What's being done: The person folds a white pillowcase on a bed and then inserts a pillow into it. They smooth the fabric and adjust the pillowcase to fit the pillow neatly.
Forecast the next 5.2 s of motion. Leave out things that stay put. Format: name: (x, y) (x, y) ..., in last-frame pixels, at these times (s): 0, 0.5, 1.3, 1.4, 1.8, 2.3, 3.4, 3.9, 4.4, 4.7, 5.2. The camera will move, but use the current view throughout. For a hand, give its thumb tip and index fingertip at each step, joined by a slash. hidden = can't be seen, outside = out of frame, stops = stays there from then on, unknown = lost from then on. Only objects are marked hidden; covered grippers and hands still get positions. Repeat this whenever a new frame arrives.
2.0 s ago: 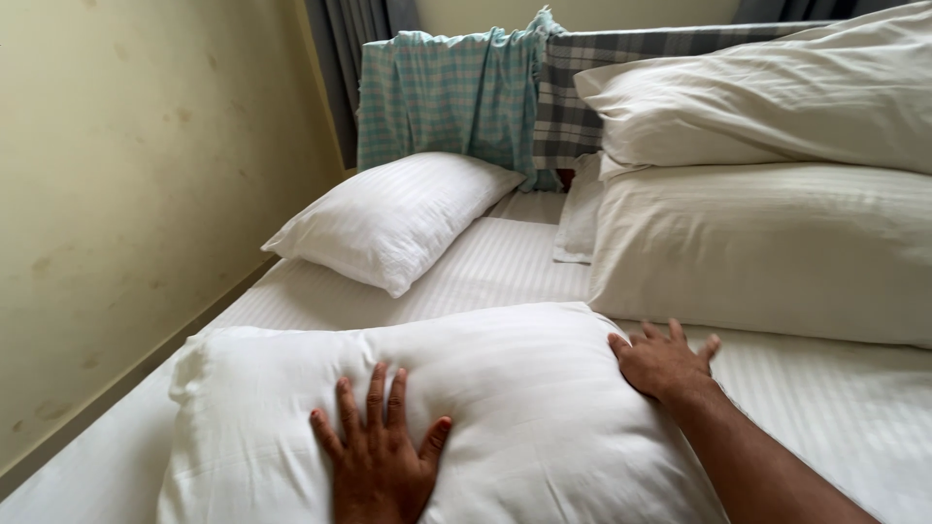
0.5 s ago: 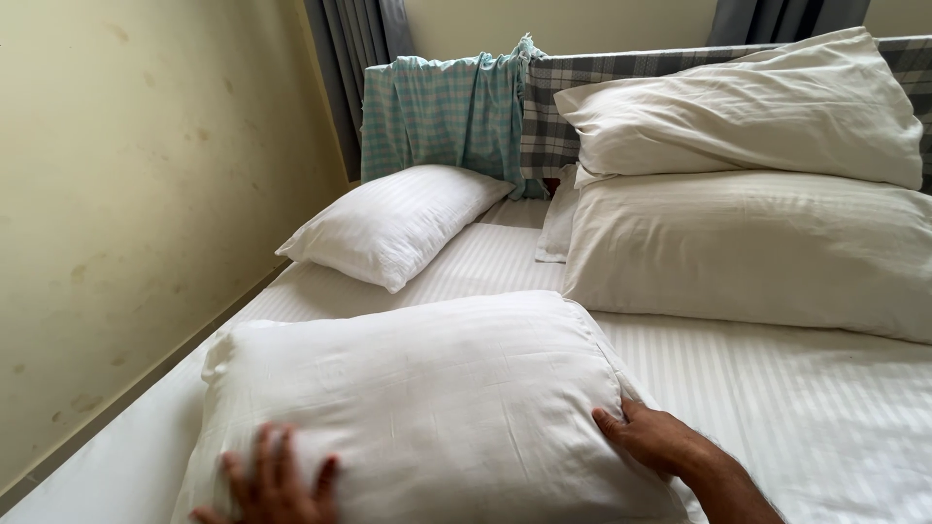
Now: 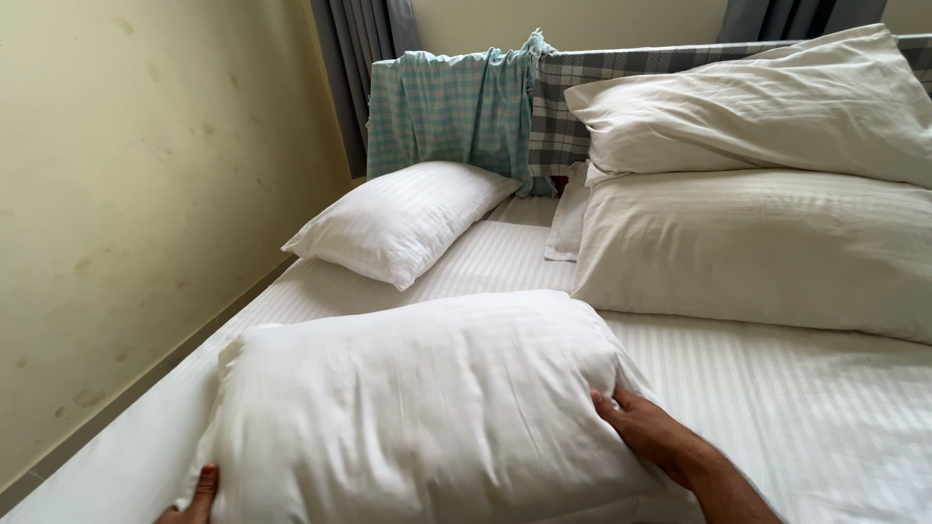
white pillow: (430, 410) (414, 405) (398, 404) (396, 401) (396, 400) (389, 391) (397, 392) (391, 392) (386, 389) (379, 392) (388, 392)
white pillowcase: (422, 410) (407, 405) (391, 403) (391, 401) (389, 400) (383, 391) (390, 391) (384, 391) stops
right hand: (589, 392)/(600, 389) (605, 386)/(599, 368) (622, 468)/(612, 460) (616, 459)/(606, 447) (612, 431)/(602, 397) (580, 396)/(576, 345) (597, 428)/(579, 408) (597, 418)/(578, 400) (588, 400)/(591, 412) (606, 416)/(616, 419) (577, 401)/(582, 427)

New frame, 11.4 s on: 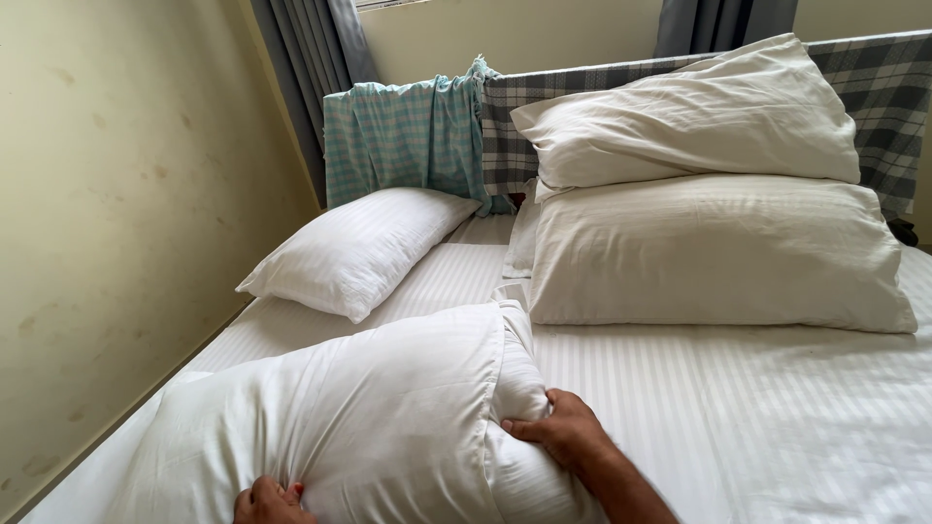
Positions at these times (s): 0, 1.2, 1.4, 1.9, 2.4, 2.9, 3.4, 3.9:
white pillow: (371, 429) (359, 423) (349, 428) (356, 429) (360, 432) (371, 430) (376, 421) (385, 428)
right hand: (500, 423)/(524, 414) (503, 403)/(516, 400) (535, 386)/(546, 399) (542, 366)/(555, 321) (575, 358)/(587, 366) (564, 331)/(522, 353) (512, 387)/(524, 338) (538, 378)/(533, 398)

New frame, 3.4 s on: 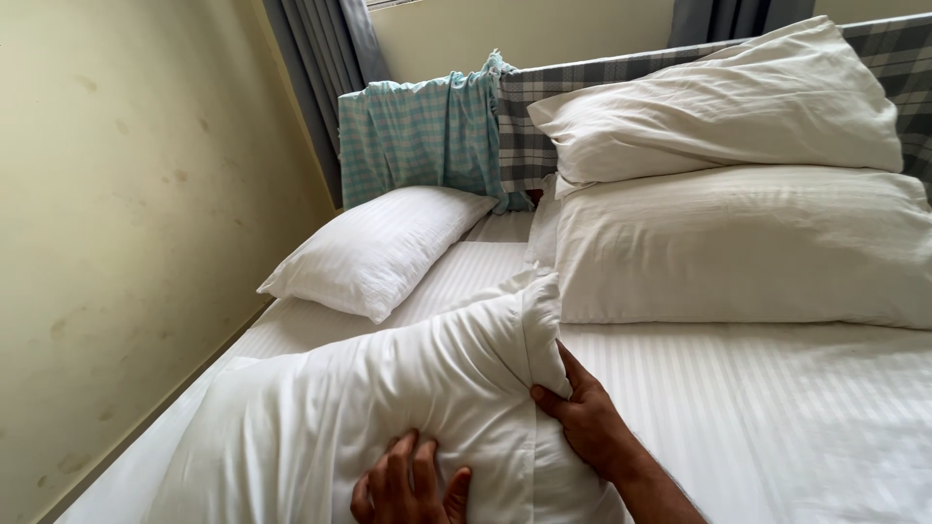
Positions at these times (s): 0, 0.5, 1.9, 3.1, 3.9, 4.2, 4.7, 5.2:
white pillow: (393, 422) (402, 428) (414, 425) (425, 417) (412, 425) (395, 428) (398, 444) (391, 453)
white pillowcase: (357, 422) (366, 429) (353, 428) (353, 419) (331, 434) (326, 438) (327, 453) (322, 466)
left hand: (467, 462)/(425, 439) (373, 416)/(329, 411) (304, 360)/(291, 375) (387, 314)/(374, 330) (374, 355)/(353, 363) (337, 371)/(310, 386) (360, 424)/(348, 444) (360, 461)/(322, 494)
right hand: (530, 387)/(541, 337) (555, 377)/(550, 397) (531, 410)/(533, 345) (541, 422)/(518, 345) (540, 378)/(561, 399) (545, 373)/(569, 398) (542, 384)/(567, 405) (575, 405)/(609, 415)

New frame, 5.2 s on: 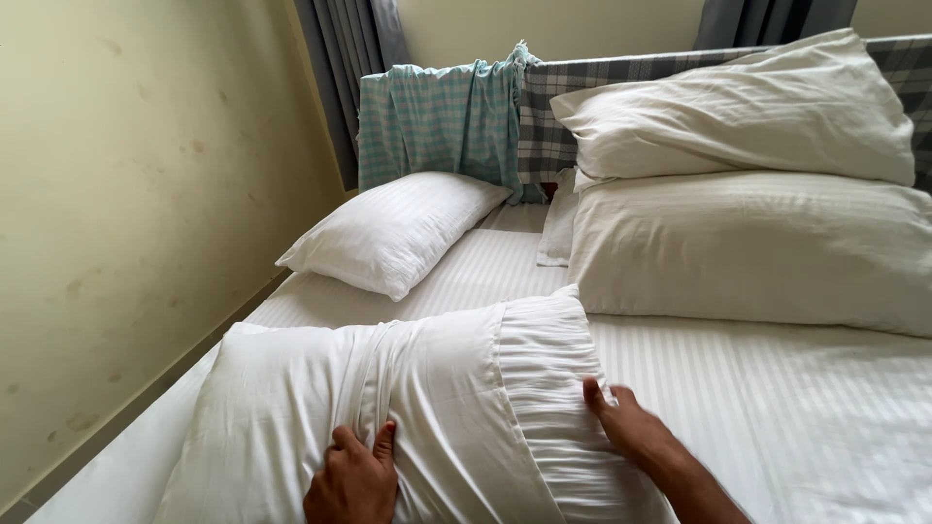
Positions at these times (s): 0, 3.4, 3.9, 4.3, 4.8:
left hand: (388, 420)/(351, 448) (355, 467)/(321, 498) (367, 459)/(343, 487) (295, 458)/(280, 476) (291, 445)/(270, 474)
right hand: (589, 383)/(617, 397) (561, 442)/(601, 381) (557, 443)/(607, 394) (556, 448)/(605, 395) (551, 452)/(598, 397)

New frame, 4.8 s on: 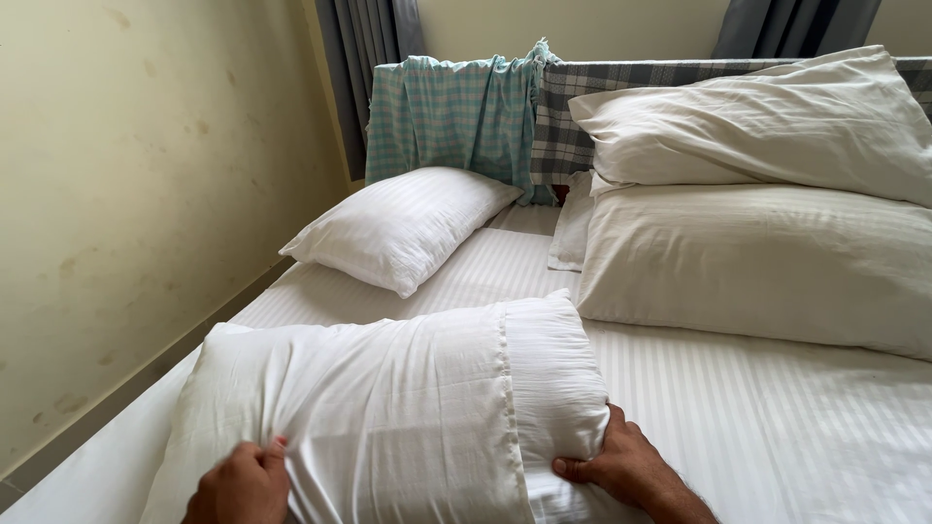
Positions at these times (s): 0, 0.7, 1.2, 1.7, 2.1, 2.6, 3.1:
white pillow: (408, 419) (404, 415) (412, 407) (416, 404) (420, 397) (415, 397) (408, 406)
white pillowcase: (342, 422) (344, 419) (348, 409) (351, 406) (348, 399) (337, 400) (338, 411)
left hand: (283, 443)/(261, 471) (346, 495)/(284, 479) (329, 415)/(308, 421) (362, 353)/(330, 357) (346, 338)/(326, 341) (338, 334)/(324, 339) (299, 350)/(266, 347)
right hand: (554, 467)/(603, 410) (553, 453)/(598, 400) (552, 425)/(608, 401) (552, 446)/(600, 388) (551, 442)/(600, 389) (561, 438)/(609, 389) (561, 431)/(614, 395)

